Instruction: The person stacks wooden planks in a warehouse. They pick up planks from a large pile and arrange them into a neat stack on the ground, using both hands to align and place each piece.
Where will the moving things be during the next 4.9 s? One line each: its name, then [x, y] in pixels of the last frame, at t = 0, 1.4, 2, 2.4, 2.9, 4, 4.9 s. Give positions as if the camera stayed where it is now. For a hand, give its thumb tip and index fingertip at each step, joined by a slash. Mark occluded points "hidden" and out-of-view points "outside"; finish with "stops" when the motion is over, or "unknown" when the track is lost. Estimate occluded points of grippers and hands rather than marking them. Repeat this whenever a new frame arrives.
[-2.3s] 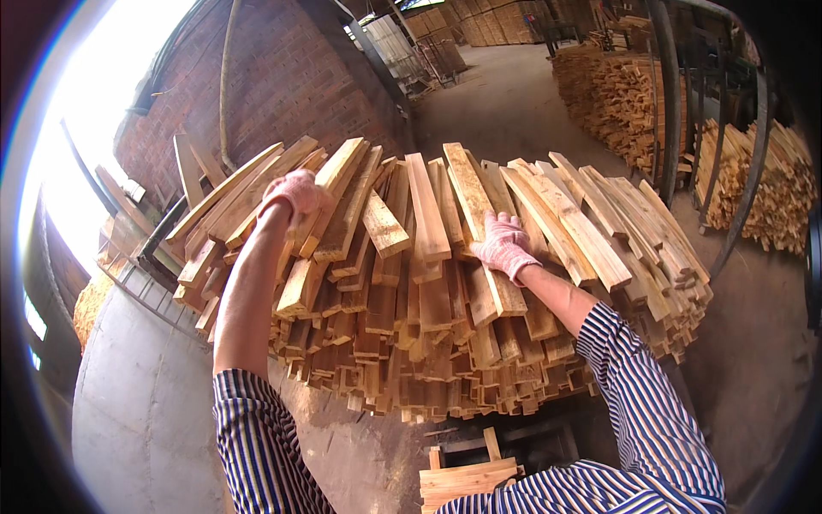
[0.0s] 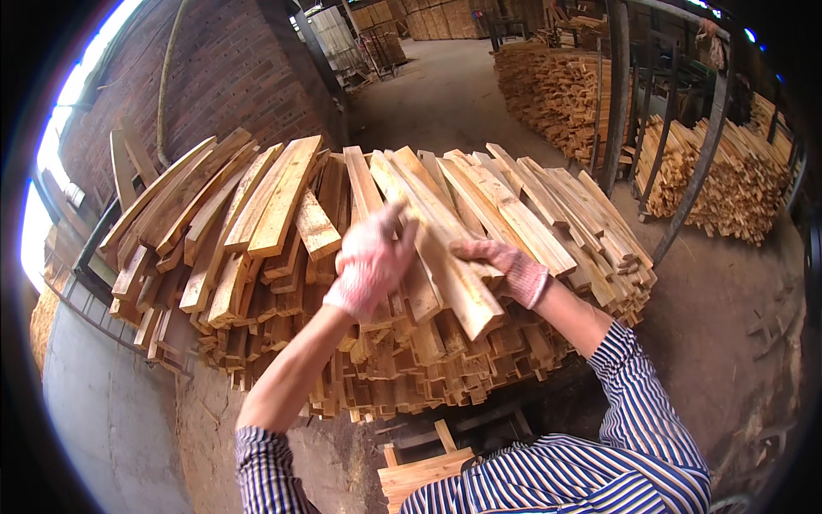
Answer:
bundle of wooden planks: [437, 244] [431, 418] outside outside [417, 492] [411, 483] [411, 467]
left hand: [409, 220]/[400, 206] [476, 483]/[457, 452] outside outside [431, 506]/[433, 502] [411, 494]/[419, 492] [442, 490]/[408, 491]
right hand: [461, 256]/[445, 240] [476, 458]/[471, 426] outside outside [408, 472]/[406, 455] [402, 460]/[391, 450] [404, 454]/[403, 441]

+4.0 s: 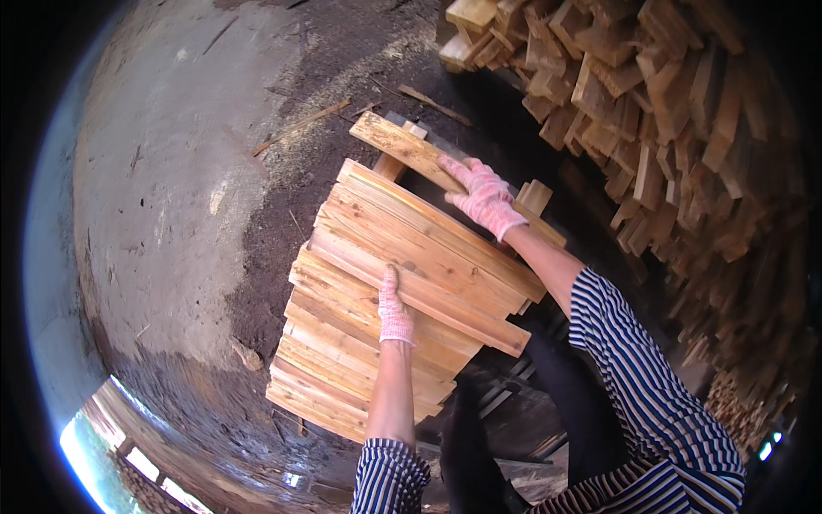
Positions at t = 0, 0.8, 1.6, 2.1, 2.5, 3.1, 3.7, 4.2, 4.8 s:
bundle of wooden planks: [417, 257] [434, 220] [446, 217] stops
left hand: [390, 267]/[396, 263] [435, 296]/[381, 247] unknown
right hand: [445, 197]/[444, 158] [451, 185]/[465, 159] [694, 478]/[738, 414] unknown

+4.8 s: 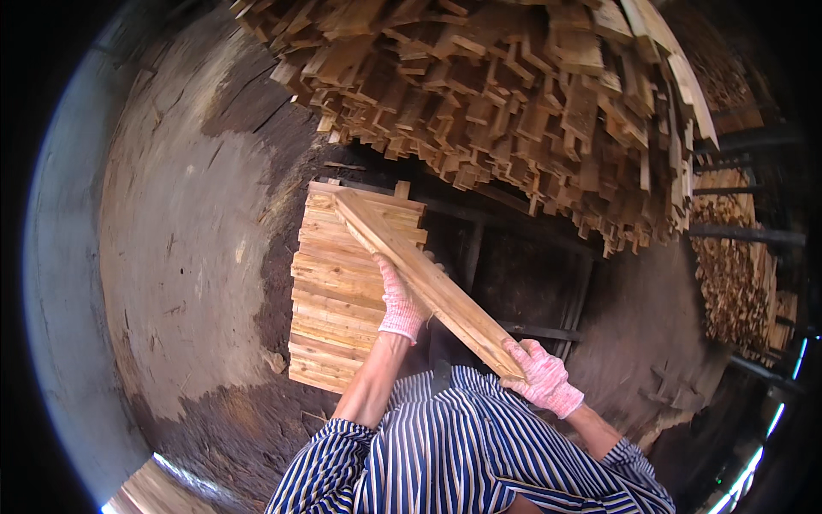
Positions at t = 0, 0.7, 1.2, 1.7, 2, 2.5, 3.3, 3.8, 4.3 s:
yellowish wooden plank: [430, 283] [375, 241] [365, 185] [363, 187] [372, 189] stops
tan wooden plank: [425, 293] [367, 230] hidden hidden hidden hidden hidden hidden hidden
long brown wooden plank: hidden hidden hidden hidden hidden [455, 175] [480, 257] [438, 276] [430, 272]
left hand: [372, 255]/[422, 251] [340, 239]/[359, 230] [389, 255]/[352, 255] [391, 258]/[354, 259] [389, 262]/[351, 260] [385, 265]/[346, 259] [382, 249]/[347, 246] [395, 205]/[385, 179] [393, 198]/[381, 177]
right hand: [503, 388]/[510, 344] [391, 248]/[380, 222] [376, 194]/[368, 182] [359, 177]/[366, 166] [359, 194]/[363, 175] [476, 193]/[482, 179] [484, 242]/[477, 252] [443, 263]/[443, 263] [425, 273]/[427, 269]

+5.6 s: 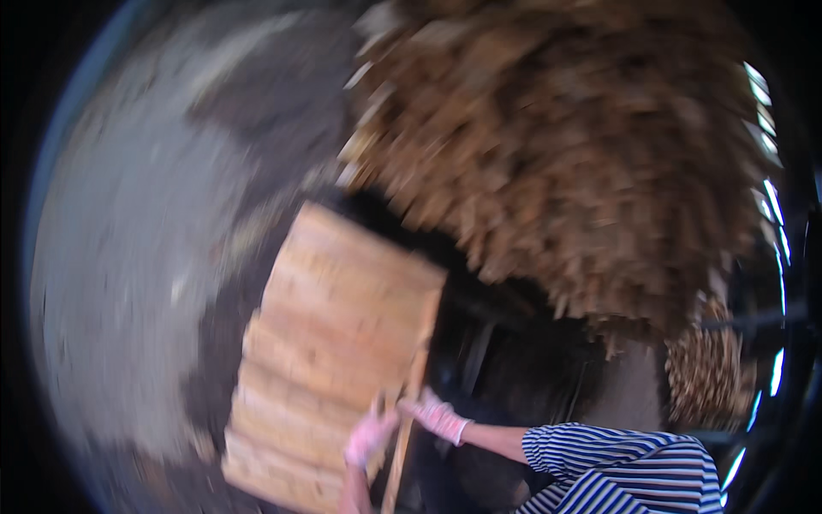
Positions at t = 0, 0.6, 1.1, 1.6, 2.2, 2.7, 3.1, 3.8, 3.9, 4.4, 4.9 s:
long brown wooden plank: [411, 398] [205, 225] outside [712, 71] [787, 146] hidden hidden hidden hidden hidden hidden
pale wooden plank: hidden hidden [770, 195] [767, 187] [803, 233] hidden hidden hidden hidden hidden hidden
left hand: [397, 418]/[376, 397] [337, 482]/[293, 434] [651, 451]/[644, 282] [803, 235]/[759, 154] unknown
right hand: [401, 409]/[408, 394] [801, 248]/[778, 176] [751, 207]/[747, 198] [736, 200]/[738, 183] [783, 263]/[775, 244] unknown

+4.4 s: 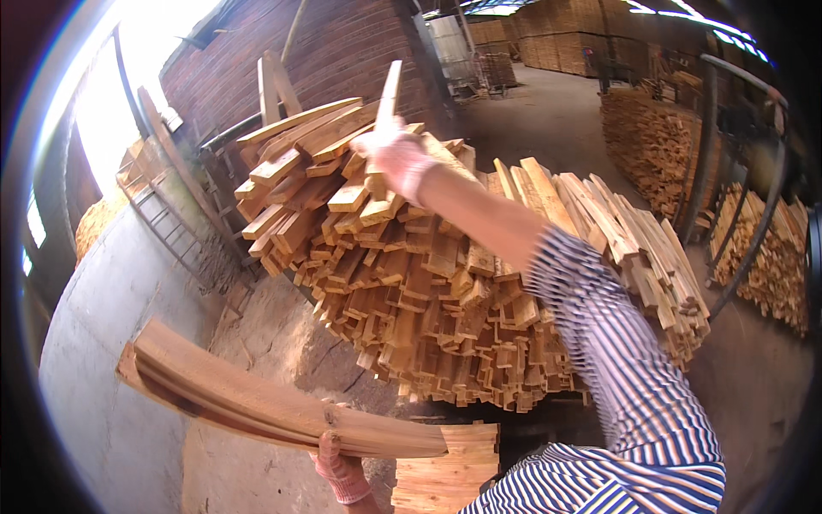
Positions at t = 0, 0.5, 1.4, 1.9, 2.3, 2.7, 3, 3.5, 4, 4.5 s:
long brown wooden plank: [285, 398] [297, 430] [321, 409] [425, 357] [470, 339] [411, 376] [348, 457] outside outside outside
pale wooden plank: [279, 414] [289, 446] [309, 421] [405, 367] [450, 347] [393, 390] [361, 453] outside [413, 513] outside
light wooden plank: [387, 116] [396, 139] [526, 114] [542, 291] [533, 280] [426, 357] [382, 424] [334, 488] [432, 495] [397, 513]
knotty tan wooden plank: [407, 161] [411, 146] [536, 139] [552, 283] [550, 275] [452, 388] [388, 445] [322, 494] [423, 506] outside
left hand: [327, 435]/[326, 410] [314, 452]/[316, 427] [332, 433]/[338, 409] [423, 386]/[434, 359] [468, 375]/[476, 354] [422, 418]/[429, 391] [343, 475]/[360, 455] outside outside/[398, 513] outside
right hand: [363, 141]/[389, 129] [333, 192]/[362, 157] [543, 100]/[538, 83] [565, 358]/[541, 338] [540, 316]/[519, 314] [495, 464]/[500, 410] [454, 503]/[440, 458] outside/[358, 496] [417, 510]/[400, 502] outside/[390, 508]

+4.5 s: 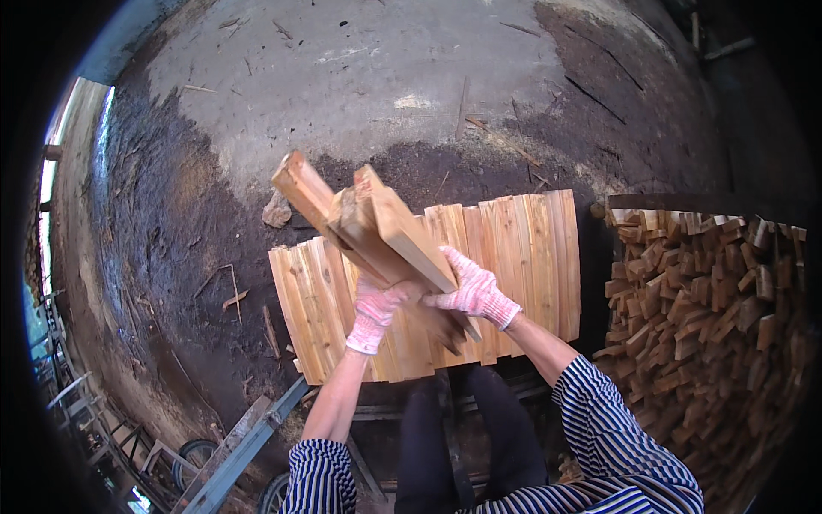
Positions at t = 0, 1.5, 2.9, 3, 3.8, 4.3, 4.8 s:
pale wooden plank: [392, 251] hidden [495, 231] [495, 231] [495, 231] [495, 231] hidden
light wooden plank: [417, 251] [471, 310] [471, 310] [471, 310] [471, 310] [465, 310] [462, 332]
knotty tan wooden plank: [401, 244] [500, 223] [493, 236] [493, 236] [498, 236] [498, 230] [498, 230]
left hand: [404, 286]/[395, 258] [348, 256]/[354, 230] [331, 256]/[336, 238] [329, 258]/[335, 238] [334, 269]/[336, 245] [348, 281]/[327, 251] [515, 377]/[532, 368]
right hand: [425, 306]/[435, 251] [501, 222]/[489, 215] [480, 301]/[477, 271] [479, 291]/[480, 258] [506, 232]/[495, 221] [478, 308]/[483, 278] [508, 410]/[512, 370]

